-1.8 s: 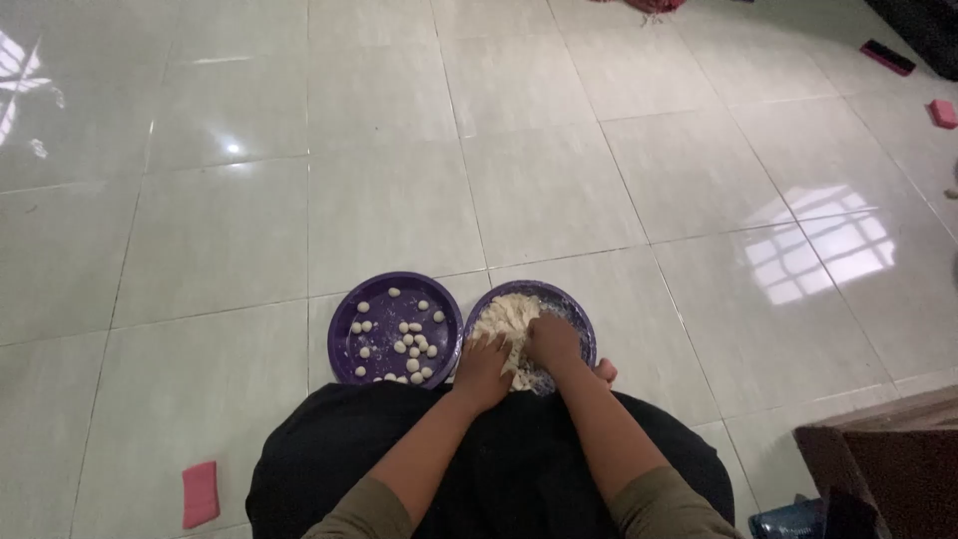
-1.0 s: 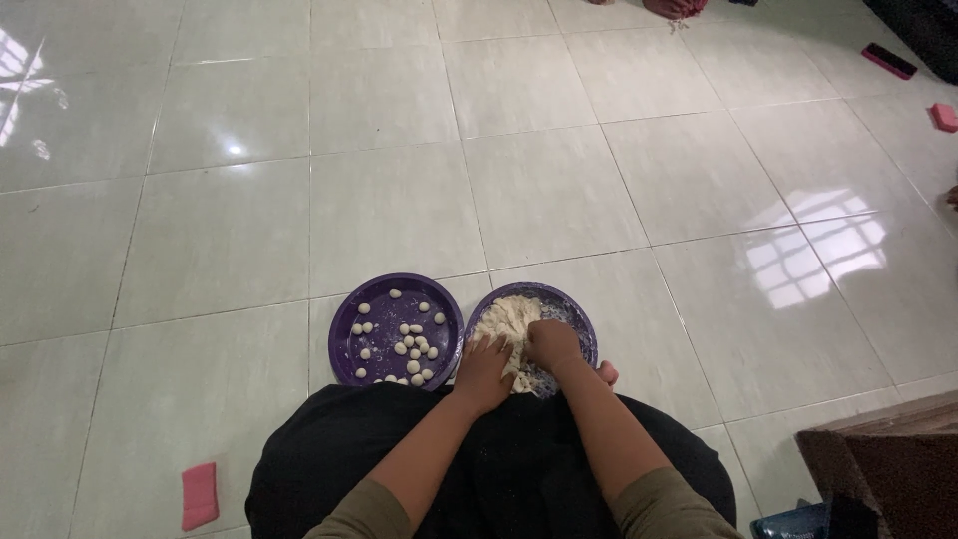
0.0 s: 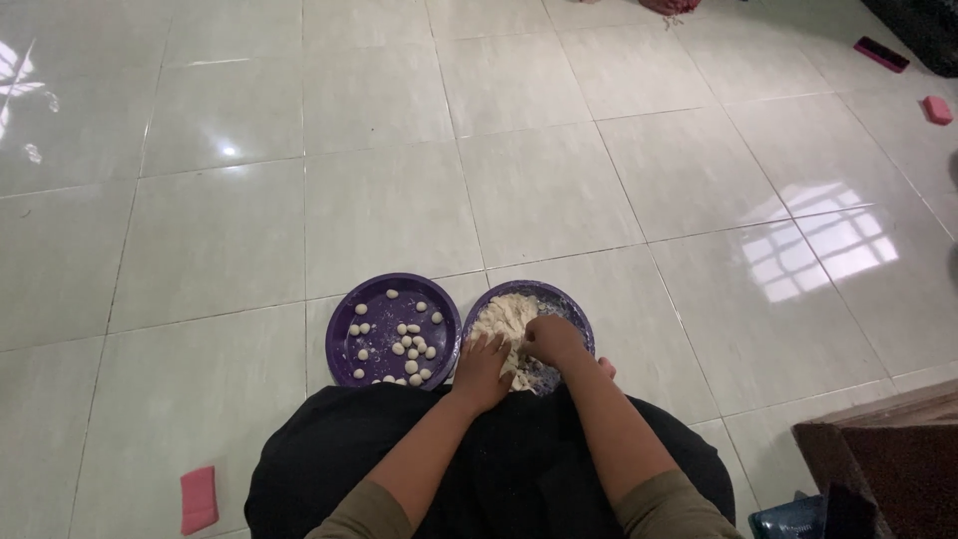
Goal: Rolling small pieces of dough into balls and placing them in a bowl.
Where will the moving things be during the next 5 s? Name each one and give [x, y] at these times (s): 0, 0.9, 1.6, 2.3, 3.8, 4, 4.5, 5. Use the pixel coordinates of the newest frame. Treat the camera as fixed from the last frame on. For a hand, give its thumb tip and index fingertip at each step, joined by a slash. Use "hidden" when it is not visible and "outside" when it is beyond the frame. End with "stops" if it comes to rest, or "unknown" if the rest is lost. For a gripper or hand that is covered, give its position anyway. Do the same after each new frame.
left hand: [511, 373]/[507, 344] [513, 374]/[508, 346] [513, 373]/[508, 345] [513, 374]/[507, 345] [515, 366]/[513, 344] [517, 363]/[514, 339] [529, 351]/[527, 325] [523, 341]/[519, 331]
right hand: [525, 345]/[531, 344] [533, 343]/[536, 339] [526, 347]/[532, 342] [528, 338]/[526, 339] [538, 337]/[542, 345] [538, 346]/[540, 349] [545, 346]/[537, 332] [544, 336]/[542, 317]

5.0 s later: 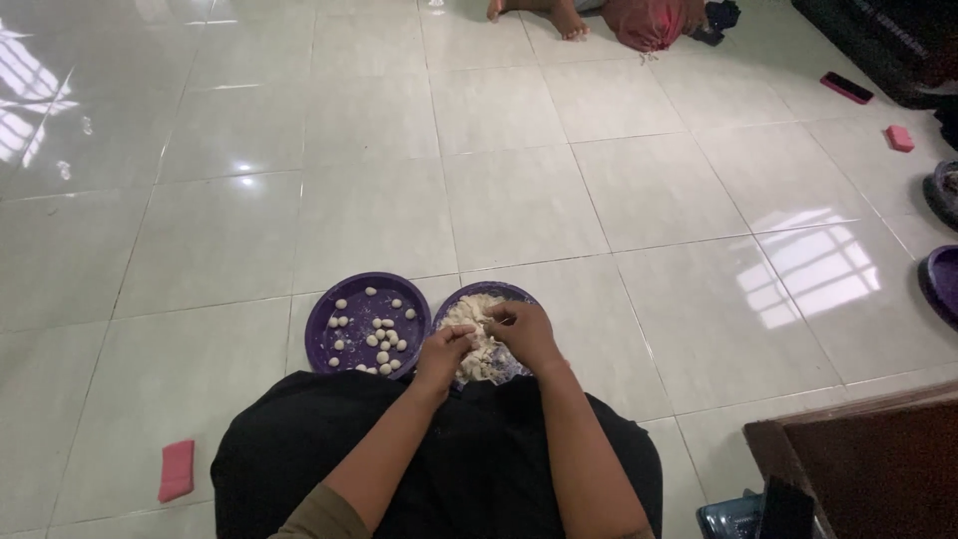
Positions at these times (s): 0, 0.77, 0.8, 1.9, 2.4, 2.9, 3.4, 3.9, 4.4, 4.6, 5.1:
left hand: [474, 337]/[473, 330] [463, 329]/[458, 318] [463, 328]/[458, 318] [462, 328]/[451, 318] [462, 329]/[452, 313] [469, 334]/[462, 325] [481, 334]/[474, 337] [467, 327]/[460, 331] [472, 332]/[464, 335] [473, 337]/[473, 340] [461, 335]/[469, 344]
right hand: [490, 331]/[490, 315] [480, 337]/[477, 326] [480, 338]/[477, 326] [469, 334]/[471, 319] [471, 337]/[476, 323] [473, 342]/[481, 332] [475, 341]/[486, 332] [473, 348]/[480, 327] stops

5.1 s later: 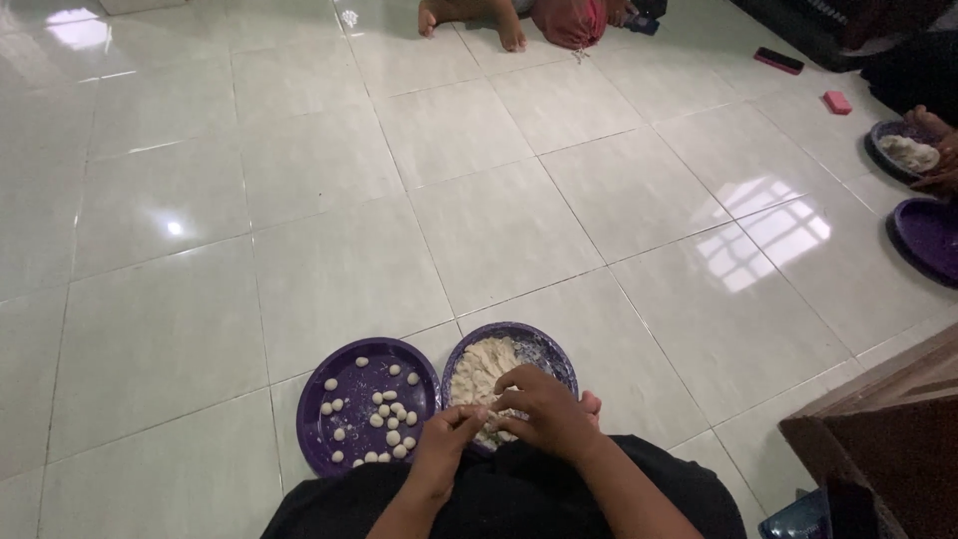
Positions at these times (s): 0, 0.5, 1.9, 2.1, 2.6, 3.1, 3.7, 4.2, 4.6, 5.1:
right hand: [499, 426]/[500, 411] [489, 424]/[493, 412] [486, 434]/[493, 427] [488, 433]/[497, 426] [499, 438]/[502, 431] [493, 430]/[501, 421] [502, 429]/[505, 416] [497, 424]/[505, 417] [497, 430]/[491, 403] [494, 428]/[493, 420]

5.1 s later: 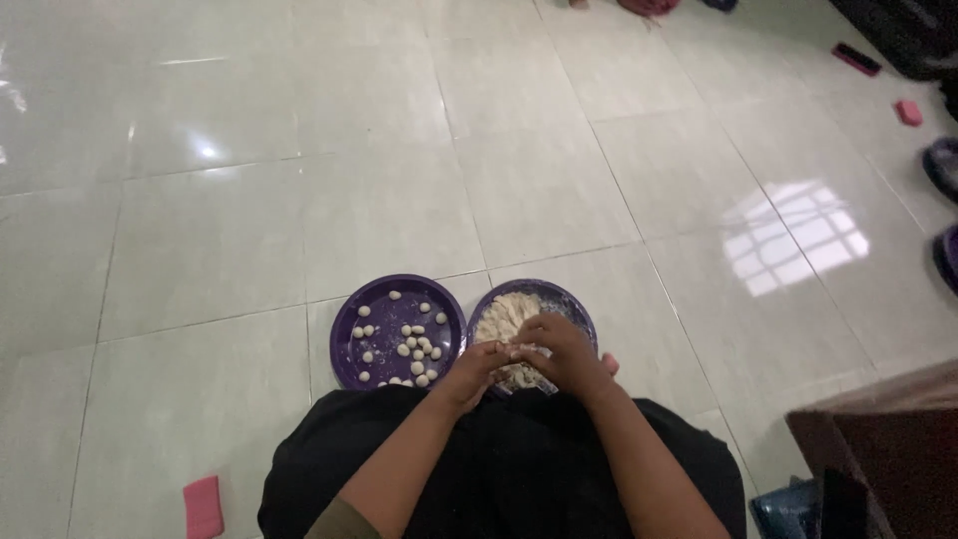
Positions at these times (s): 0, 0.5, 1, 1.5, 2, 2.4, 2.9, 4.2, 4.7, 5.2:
small piece of dough: [509, 352] [513, 356] [483, 369] hidden hidden hidden hidden hidden hidden [506, 404]
left hand: [512, 346]/[510, 358] [511, 345]/[512, 360] [448, 323]/[475, 324] [443, 319]/[469, 310] [478, 333]/[504, 319] [483, 343]/[507, 331] [496, 351]/[523, 349] [484, 357]/[496, 328] [481, 362]/[488, 328] [478, 355]/[473, 320]
right hand: [517, 354]/[517, 347] [509, 364]/[515, 350] [477, 374]/[484, 369] [462, 388]/[471, 374] [512, 336]/[524, 302] [512, 342]/[523, 306] [515, 357]/[525, 315] [494, 383]/[504, 332] [502, 353]/[536, 301] [532, 372]/[539, 304]

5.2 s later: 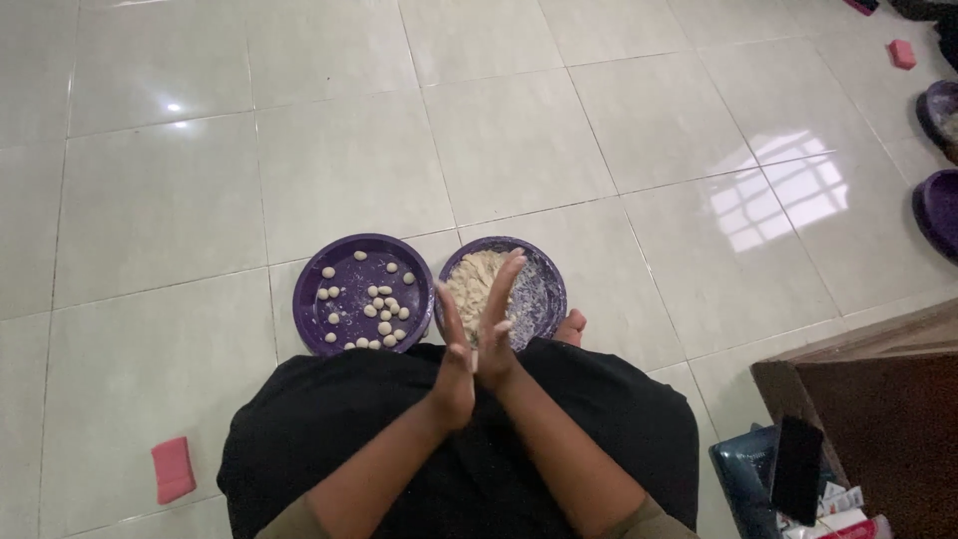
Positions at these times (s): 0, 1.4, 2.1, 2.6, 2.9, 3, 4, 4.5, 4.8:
small piece of dough: [474, 361] hidden hidden hidden hidden hidden hidden [436, 356] [386, 349]
left hand: [449, 313]/[442, 278] [498, 415]/[483, 330] [506, 363]/[495, 314] [521, 357]/[519, 321] [532, 366]/[533, 325] [528, 364]/[531, 326] [508, 347]/[512, 343] [430, 352]/[426, 337] [382, 355]/[387, 352]
right hand: [496, 329]/[506, 260] [519, 408]/[558, 304] [572, 384]/[586, 297] [626, 373]/[642, 291] [636, 382]/[655, 297] [632, 377]/[652, 295] [599, 348]/[618, 267] [440, 355]/[435, 324] [414, 403]/[396, 363]

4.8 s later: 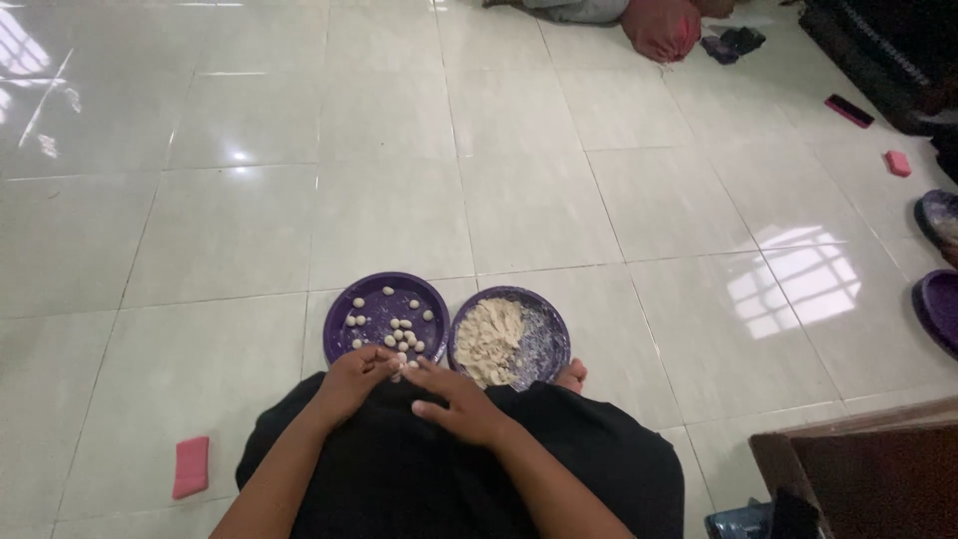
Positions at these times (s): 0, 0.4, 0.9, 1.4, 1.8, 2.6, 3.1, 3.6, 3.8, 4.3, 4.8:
small piece of dough: [400, 359] [377, 346] [366, 333] [372, 340] hidden hidden hidden hidden hidden hidden hidden
left hand: [395, 366]/[399, 366] [368, 343]/[381, 350] [360, 334]/[367, 334] [356, 333]/[366, 331] [355, 335]/[374, 328] [489, 371]/[491, 332] [488, 370]/[490, 337] stops
right hand: [419, 410]/[407, 374] [386, 385]/[382, 356] [368, 348]/[370, 330] [382, 341]/[387, 321] [457, 348]/[456, 317] [515, 370]/[513, 345] [513, 363]/[512, 349] [511, 361]/[507, 339] [512, 356]/[506, 334] [513, 355]/[514, 350] [513, 350]/[512, 341]

